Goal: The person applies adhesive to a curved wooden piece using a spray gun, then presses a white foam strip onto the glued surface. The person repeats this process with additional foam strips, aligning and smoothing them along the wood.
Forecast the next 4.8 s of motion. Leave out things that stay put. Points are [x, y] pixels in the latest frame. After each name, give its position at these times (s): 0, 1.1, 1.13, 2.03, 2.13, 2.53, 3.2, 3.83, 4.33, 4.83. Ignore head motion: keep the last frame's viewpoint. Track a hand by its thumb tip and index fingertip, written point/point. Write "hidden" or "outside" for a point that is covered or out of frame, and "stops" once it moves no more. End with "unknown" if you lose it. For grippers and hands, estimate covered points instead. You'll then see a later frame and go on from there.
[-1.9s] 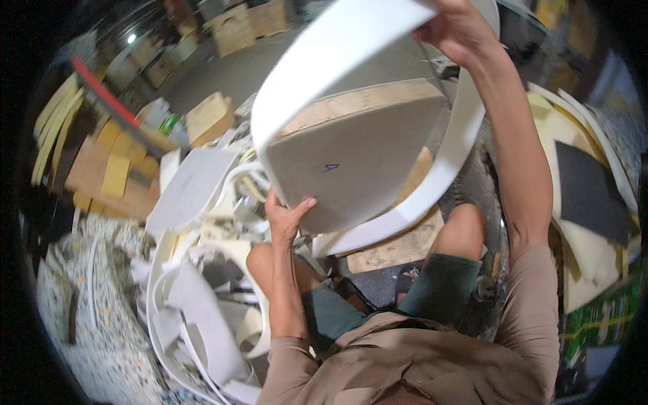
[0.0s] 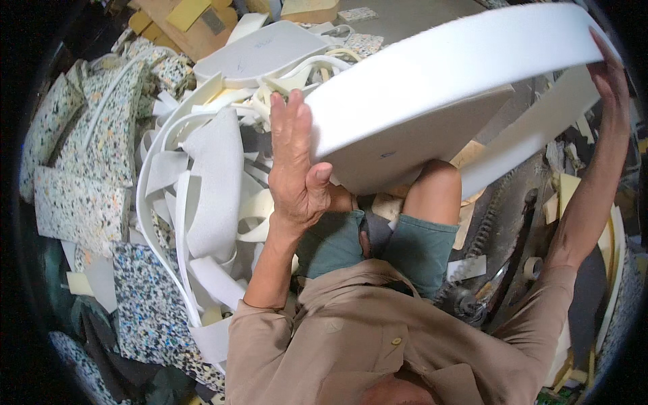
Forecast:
curved wooden seat panel: [410, 142] [438, 124] [437, 124] [435, 123] [436, 124] [434, 128] [432, 125] [430, 123] [443, 127] [411, 149]
long white foam strip: [496, 46] [492, 42] [491, 41] [496, 43] [501, 44] [500, 50] [478, 53] [460, 60] [472, 60] [423, 92]
left hand: [330, 165]/[305, 107] [377, 122]/[375, 78] [376, 121]/[374, 77] [362, 116]/[360, 78] [361, 116]/[359, 80] [357, 121]/[357, 83] unknown

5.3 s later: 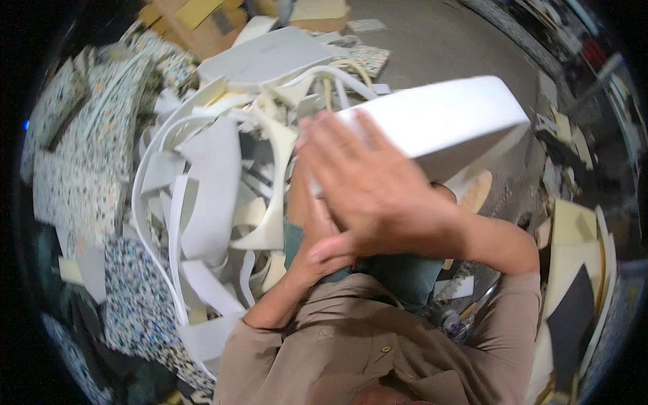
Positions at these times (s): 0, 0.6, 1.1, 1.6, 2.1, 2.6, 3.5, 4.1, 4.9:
curved wooden seat panel: [446, 162] [421, 164] [417, 139] [423, 154] [420, 153] [433, 148] [465, 188] [454, 192] [445, 159]
long white foam strip: [446, 113] [454, 91] [401, 62] [416, 99] [415, 116] [434, 113] [438, 156] [448, 160] [294, 103]
left hand: [381, 227]/[296, 157] [358, 175]/[355, 112] [332, 152]/[325, 96] [371, 166]/[359, 148] [370, 150]/[340, 117] [379, 143]/[350, 109] [430, 207]/[445, 192] [411, 202]/[422, 189] [433, 160]/[446, 143]
right hand: [314, 258]/[309, 138] [459, 166]/[476, 142] [451, 158]/[463, 127] [429, 155]/[443, 134] [432, 154]/[454, 140] [489, 125]/[501, 124] [481, 147]/[487, 149] [516, 152]/[514, 142] [235, 141]/[209, 94]

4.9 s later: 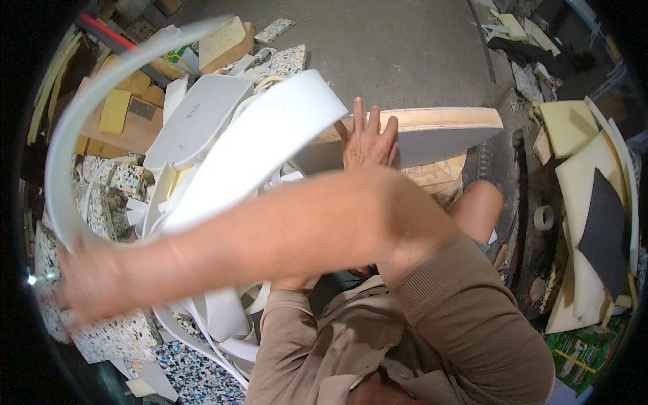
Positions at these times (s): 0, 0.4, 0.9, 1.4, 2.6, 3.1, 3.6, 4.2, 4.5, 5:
curved wooden seat panel: [400, 137] [381, 140] [383, 137] [410, 129] [407, 126] [404, 127] [399, 126] [401, 122] [405, 119] [411, 119]
long white foam strip: [223, 172] [203, 229] [213, 221] [235, 201] [229, 186] [229, 209] [228, 210] [229, 209] [230, 211] [230, 216]
metal spray gun with canister: [487, 281] [487, 281] [487, 281] [487, 281] [489, 280] [540, 260] [366, 189] [373, 182] [372, 181] [387, 180]
left hand: [388, 143]/[392, 120] [293, 170]/[262, 161] [290, 126]/[291, 142] [326, 141]/[337, 153] [296, 120]/[304, 125] [309, 136]/[316, 131] [311, 143]/[322, 136] [309, 147]/[319, 138] [310, 149]/[318, 139] [310, 154]/[318, 144]
right hand: [183, 262]/[140, 242] [414, 148]/[406, 93] [429, 134]/[423, 108] [453, 113]/[439, 88] [485, 289]/[482, 296] [551, 286]/[559, 268] [381, 195]/[380, 194] [386, 179]/[386, 191] [389, 168]/[388, 186] [404, 160]/[402, 186]

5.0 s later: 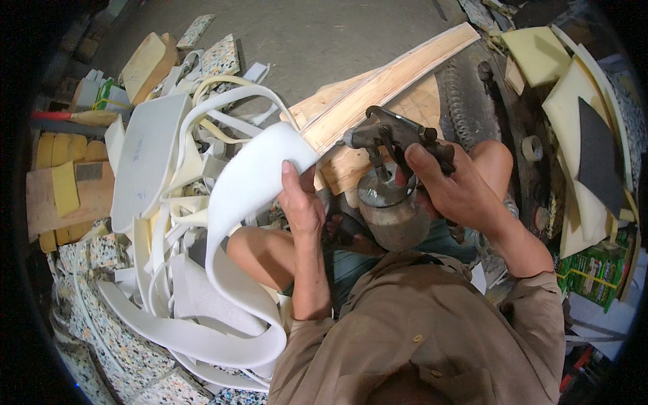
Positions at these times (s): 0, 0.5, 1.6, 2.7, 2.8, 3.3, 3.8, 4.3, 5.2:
long white foam strip: [221, 265] [221, 240] [243, 188] [222, 251] [221, 257] [227, 263] [225, 232] [189, 197] [245, 259]
metal spray gun with canister: [393, 180] [457, 137] [509, 80] [474, 114] [452, 130] [390, 183] [521, 102] [555, 159] [492, 231]
left hand: [280, 162]/[284, 144] [278, 168]/[280, 149] [266, 174]/[270, 155] [273, 167]/[275, 150] [275, 164]/[277, 147] [275, 161]/[288, 140] [298, 161]/[289, 138] [301, 143]/[275, 123] [324, 141]/[287, 120]
right hand: [406, 148]/[403, 173] [469, 95]/[457, 135] [516, 46]/[509, 67] [485, 79]/[483, 109] [467, 97]/[463, 124] [411, 128]/[415, 162] [573, 76]/[544, 71] [560, 164]/[555, 154] [475, 241]/[483, 241]

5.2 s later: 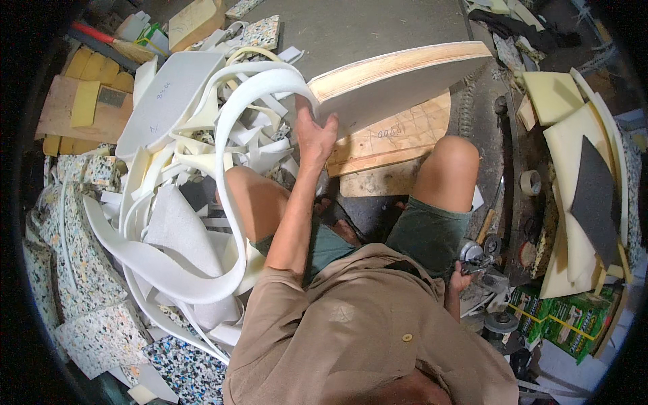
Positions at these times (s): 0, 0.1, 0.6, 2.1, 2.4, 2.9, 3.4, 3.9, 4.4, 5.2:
curved wooden seat panel: [390, 86] [389, 87] [395, 83] [398, 91] [400, 85] [399, 85] [402, 82] [402, 85] [407, 84] [412, 86]
long white foam strip: [228, 202] [229, 203] [233, 206] [411, 33] [405, 33] [422, 32] [422, 37] [423, 44] [425, 48] [433, 47]
left hand: [332, 115]/[305, 89] [334, 114]/[307, 88] [332, 114]/[309, 96] [335, 121]/[312, 98] [333, 115]/[310, 89] [339, 116]/[313, 75] [335, 102]/[333, 66] [333, 96]/[333, 69] [347, 94]/[344, 61] [356, 85]/[355, 53]
right hand: [456, 264]/[465, 267] [447, 271]/[450, 272] [259, 120]/[220, 79] outside outside [502, 11]/[500, 15] [505, 15]/[506, 19] [497, 23]/[501, 30] [497, 31]/[499, 35] [492, 35]/[493, 36]

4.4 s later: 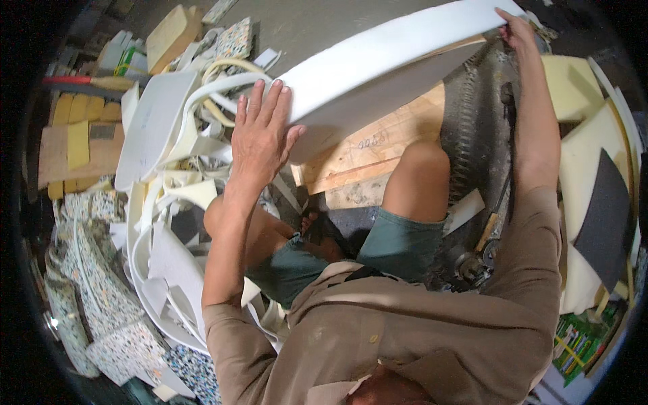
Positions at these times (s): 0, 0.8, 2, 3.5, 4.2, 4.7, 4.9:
curved wooden seat panel: [370, 101] [380, 100] [382, 93] [406, 88] [408, 85] hidden hidden
long white foam strip: [400, 43] [410, 40] [418, 39] [454, 36] [456, 34] [445, 35] [445, 36]
left hand: [299, 125]/[288, 89] [309, 112]/[302, 73] [349, 88]/[353, 56] [395, 74]/[403, 47] [393, 75]/[403, 48] unknown
right hand: [497, 8]/[499, 13] [491, 13]/[492, 16] [498, 21]/[498, 23] [495, 31]/[496, 34] [497, 28]/[497, 31] [495, 31]/[495, 35] [495, 32]/[495, 36]

